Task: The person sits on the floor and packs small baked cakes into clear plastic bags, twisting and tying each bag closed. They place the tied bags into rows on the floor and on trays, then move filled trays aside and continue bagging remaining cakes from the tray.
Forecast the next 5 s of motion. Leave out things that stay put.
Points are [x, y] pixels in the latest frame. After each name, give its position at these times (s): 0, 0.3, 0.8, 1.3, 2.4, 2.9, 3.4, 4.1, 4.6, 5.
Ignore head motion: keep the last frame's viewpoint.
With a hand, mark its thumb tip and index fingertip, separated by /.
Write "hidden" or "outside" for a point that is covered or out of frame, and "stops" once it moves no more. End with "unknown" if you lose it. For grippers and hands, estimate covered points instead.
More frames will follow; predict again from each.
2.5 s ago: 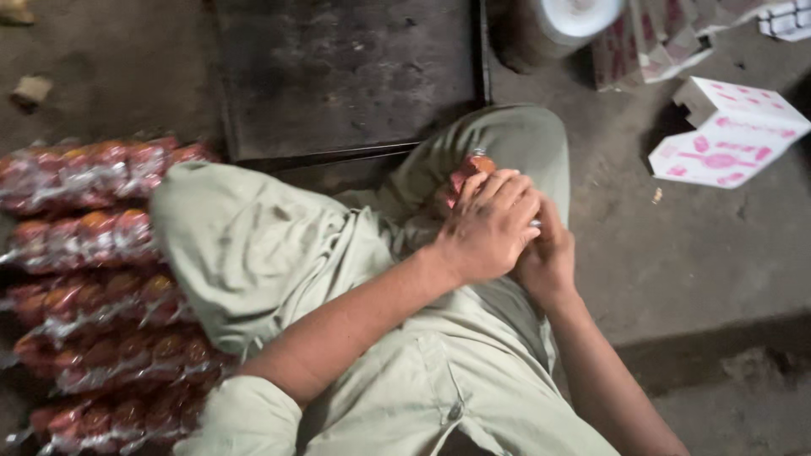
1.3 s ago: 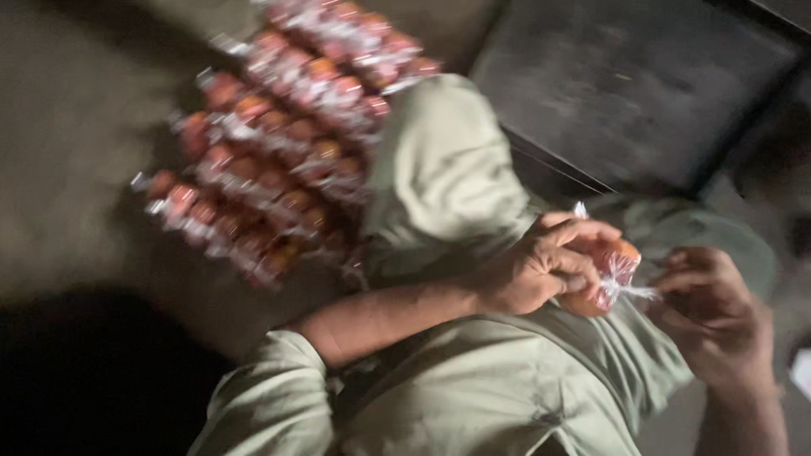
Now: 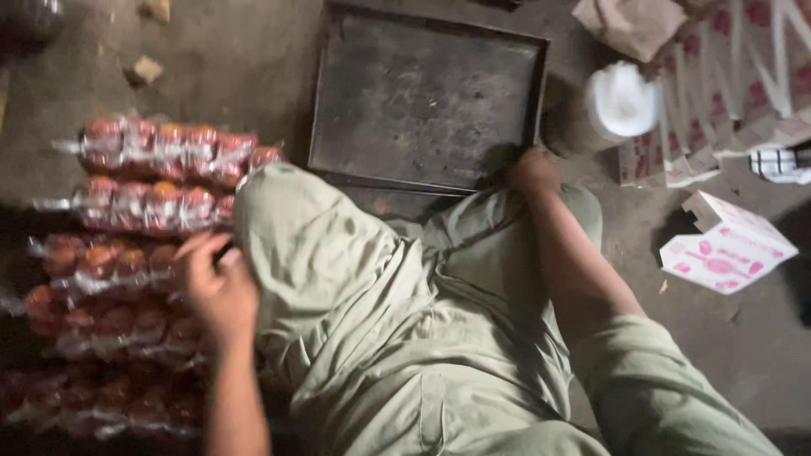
dark metal baking tray: [428, 101] [411, 90] [399, 94] [480, 110] [596, 177] stops
bunch of bagged cakes: [234, 155] [234, 155] [234, 155] [234, 155] [234, 155] [234, 155] [234, 155] [220, 150] [340, 68] [329, 65]
bunch of bagged cakes: [133, 143] [133, 143] [133, 143] [133, 143] [133, 143] [133, 143] [111, 129] [136, 131] [160, 107] [349, 144]
left hand: [232, 257]/[225, 246] [338, 124]/[313, 104] [302, 113]/[262, 105] [313, 109]/[320, 92] [405, 208]/[414, 185] [112, 172]/[68, 144] [147, 137]/[84, 103] [172, 137]/[132, 106] [201, 124]/[165, 67] [359, 155]/[360, 118]
right hand: [508, 158]/[524, 150] [501, 151]/[520, 135] [489, 171]/[493, 169] [560, 288]/[586, 274] [565, 281]/[572, 276] [296, 155]/[288, 125] [219, 181]/[176, 173] [212, 166]/[172, 145] [318, 72]/[307, 35] [308, 67]/[297, 28]

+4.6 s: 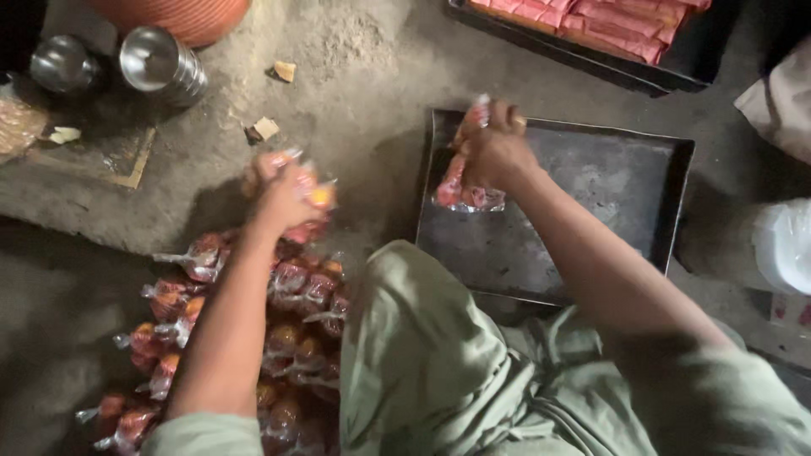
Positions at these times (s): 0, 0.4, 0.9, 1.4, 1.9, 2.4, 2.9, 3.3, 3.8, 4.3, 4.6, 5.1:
bunch of bagged cakes: [471, 158] [460, 153] [473, 142] stops
bunch of bagged cakes: [294, 193] [476, 254] [465, 224] [460, 217] stops
bunch of bagged cakes: [310, 289] [310, 289] [310, 289] [310, 289] [292, 280] [306, 287] [505, 154] [535, 157] stops
bunch of bagged cakes: [222, 257] [222, 257] [222, 257] [222, 257] [222, 257] [242, 257] [254, 266] [459, 216] [523, 240] stops
left hand: [329, 214]/[307, 158] [488, 273]/[492, 229] [484, 236]/[492, 202] [304, 299]/[289, 278] [249, 296]/[192, 274] [275, 272]/[224, 234] [284, 277]/[250, 237] [470, 278]/[479, 187] [528, 255]/[552, 226] [227, 333]/[196, 311] [280, 426]/[246, 401] [259, 350]/[195, 330]
right hand: [458, 178]/[452, 139] [446, 170]/[442, 129] [483, 242]/[511, 186] [434, 249]/[423, 221] [296, 341]/[261, 322] [313, 335]/[279, 311] [467, 205]/[484, 143] [518, 187]/[508, 136] [600, 192]/[605, 172] [542, 239]/[546, 210] [354, 388]/[332, 361] [308, 387]/[282, 373]

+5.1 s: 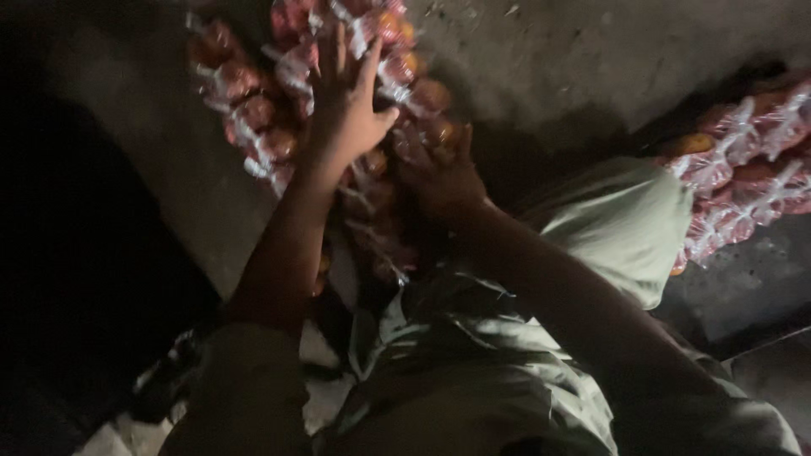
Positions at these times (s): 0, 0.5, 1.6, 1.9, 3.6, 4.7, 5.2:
bunch of bagged cakes: [428, 139] [429, 138] [810, 222] [797, 327] hidden [711, 283] [711, 283]
bunch of bagged cakes: [384, 44] [379, 29] [391, 65] [570, 25] hidden hidden hidden
bunch of bagged cakes: [378, 228] [378, 228] [378, 228] [378, 228] [378, 228] [392, 211] [386, 215]
left hand: [396, 109]/[372, 30] [403, 72]/outside [408, 80]/[405, 45] [568, 89]/[593, 36] [309, 159]/[304, 134] [342, 161]/[363, 115] [360, 147]/[357, 105]
right hand: [408, 181]/[397, 149] [419, 202]/[398, 164] [709, 244]/[809, 227] [735, 311]/[809, 313] [698, 234]/[740, 207] [373, 248]/[355, 220] [376, 253]/[357, 225]

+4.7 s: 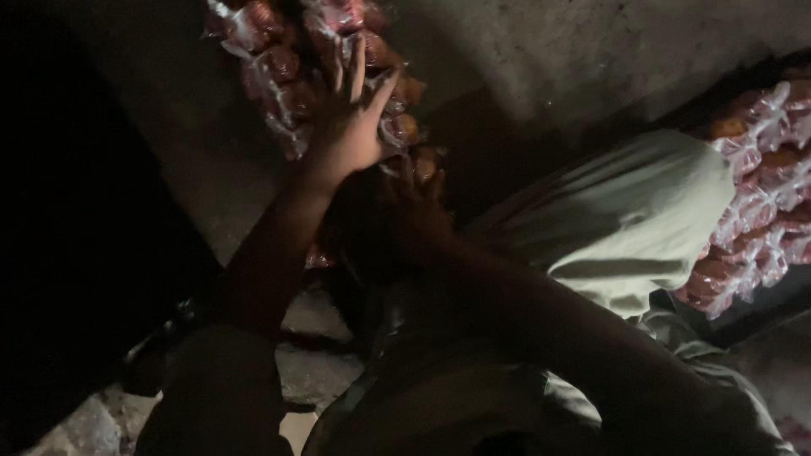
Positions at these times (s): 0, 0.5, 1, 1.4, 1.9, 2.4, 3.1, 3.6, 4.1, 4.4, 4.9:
dark metal baking tray: [751, 230] [751, 230] [751, 230] [751, 230] [751, 230] [751, 230] [767, 223] [759, 223] stops
bunch of bagged cakes: [738, 137] [738, 137] [738, 137] [738, 137] [738, 137] [738, 137] [738, 137] [738, 137] [738, 137] [738, 137] [712, 155]
bunch of bagged cakes: [748, 203] [748, 203] [748, 203] [748, 203] [748, 203] [748, 203] [748, 203] [748, 203] [748, 203] [704, 200] [701, 202]
bunch of bagged cakes: [748, 269] [748, 269] [748, 269] [748, 269] [748, 269] [748, 269] [748, 269] [748, 269] [732, 262] stops
bunch of bagged cakes: [412, 184] [406, 188] [633, 227] outside [756, 406] [752, 312] [754, 311] [785, 321] [767, 328] [778, 332] [774, 323]
bunch of bagged cakes: [378, 89] [376, 84] [378, 102] outside outside outside stops
left hand: [365, 122]/[394, 71] [386, 108]/[388, 59] [397, 121]/[398, 69] [784, 132]/outside [780, 289]/outside outside [661, 236]/[659, 241] [685, 293]/[741, 293] [687, 274]/[696, 269] [639, 253]/[670, 238] [666, 214]/[682, 189]
right hand: [390, 221]/[373, 189] [393, 227]/[376, 194] [624, 297]/[710, 209] outside [736, 440]/[803, 412] [738, 333]/[780, 287] [779, 329]/[751, 331] [697, 333]/[713, 323] [682, 332]/[726, 328] [670, 313]/[713, 300] [657, 313]/[720, 298]

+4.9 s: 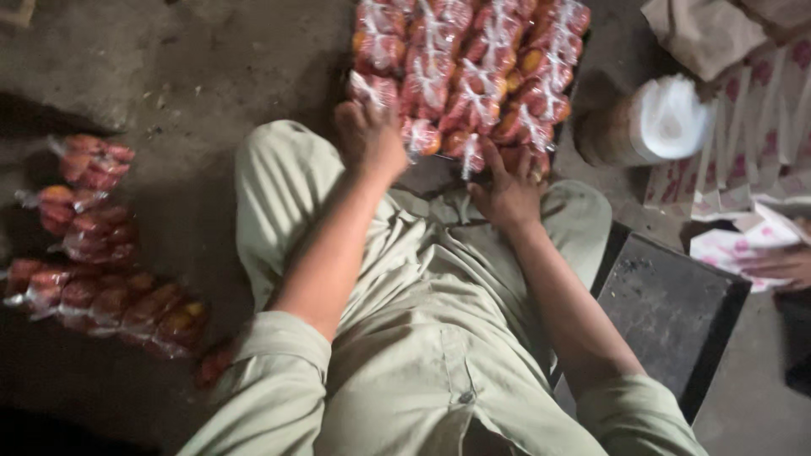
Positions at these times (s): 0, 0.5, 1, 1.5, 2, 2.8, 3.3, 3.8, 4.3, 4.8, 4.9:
bunch of bagged cakes: [530, 124] hidden hidden hidden hidden [508, 149] stops
bunch of bagged cakes: [167, 323] [167, 323] [167, 323] [167, 323] [151, 303] [376, 114] [563, 129] [548, 125] [411, 85] stops
bunch of bagged cakes: [108, 304] [108, 304] [108, 304] [108, 304] [100, 295] [125, 279] [493, 88] [482, 103] [467, 103] stops
bunch of bagged cakes: [89, 225] [89, 225] [89, 225] [89, 225] [89, 225] [89, 225] [89, 225] [89, 225] [80, 216] [98, 222] [105, 226]
left hand: [396, 134]/[387, 111] [349, 202]/[347, 187] [211, 364]/[197, 353] [166, 332]/[143, 327] [151, 304]/[121, 287] [159, 277]/[150, 274] [506, 117]/[511, 87] [485, 163]/[506, 145] [133, 195]/[93, 181] [115, 209]/[100, 193] [119, 217]/[99, 199]
right hand: [469, 192]/[490, 143] [426, 148]/[418, 143] [238, 294]/[228, 288] [225, 306]/[214, 300] [203, 334]/[189, 326] [405, 175]/[418, 124] [532, 154]/[546, 121] [516, 158]/[523, 125] [516, 179]/[522, 169] [525, 184]/[527, 182] [524, 189]/[525, 185]

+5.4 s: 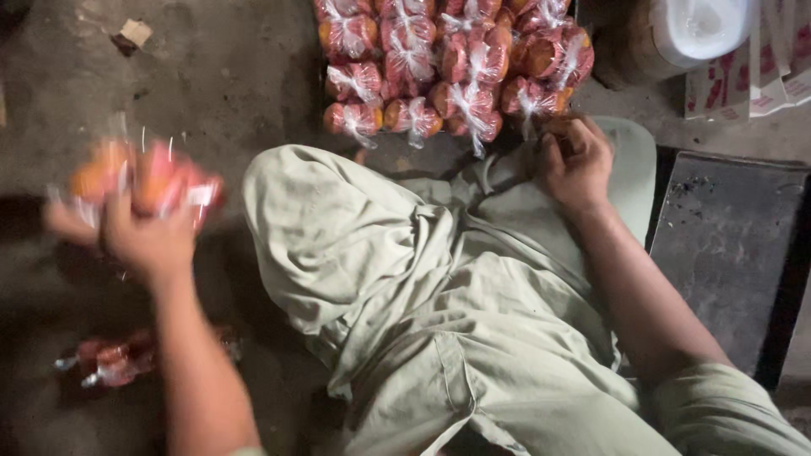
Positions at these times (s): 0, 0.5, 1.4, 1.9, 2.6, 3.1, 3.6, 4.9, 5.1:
tied clear bag of cakes: [226, 345] [226, 345] [190, 342] [159, 347] outside hidden hidden outside hidden
bunch of bagged cakes: [146, 187] [401, 60] hidden hidden [408, 56] [408, 56] [408, 56] [408, 56] hidden
tied clear bag of cakes: [133, 357] [133, 357] [133, 357] [136, 360] outside hidden hidden outside hidden
tied clear bag of cakes: [99, 360] [99, 360] [99, 360] [99, 360] [99, 360] [99, 360] [118, 357] [252, 3] outside
tied clear bag of cakes: [115, 236] [115, 236] [115, 236] [115, 236] [115, 236] [115, 236] [115, 236] [309, 38] outside
left hand: [189, 188]/[153, 184] [422, 79]/[424, 60] [199, 335]/[172, 330] [134, 328]/[137, 319] outside [283, 92]/[252, 52] [121, 350]/[83, 347] [329, 79]/[296, 22] outside
right hand: [553, 138]/[552, 134] [556, 150]/[558, 145] [500, 175]/[500, 172] [484, 182]/[487, 178] [491, 200]/[493, 190] [499, 185]/[497, 175] [502, 175]/[507, 167] [458, 190]/[457, 183] [467, 189]/[469, 180]

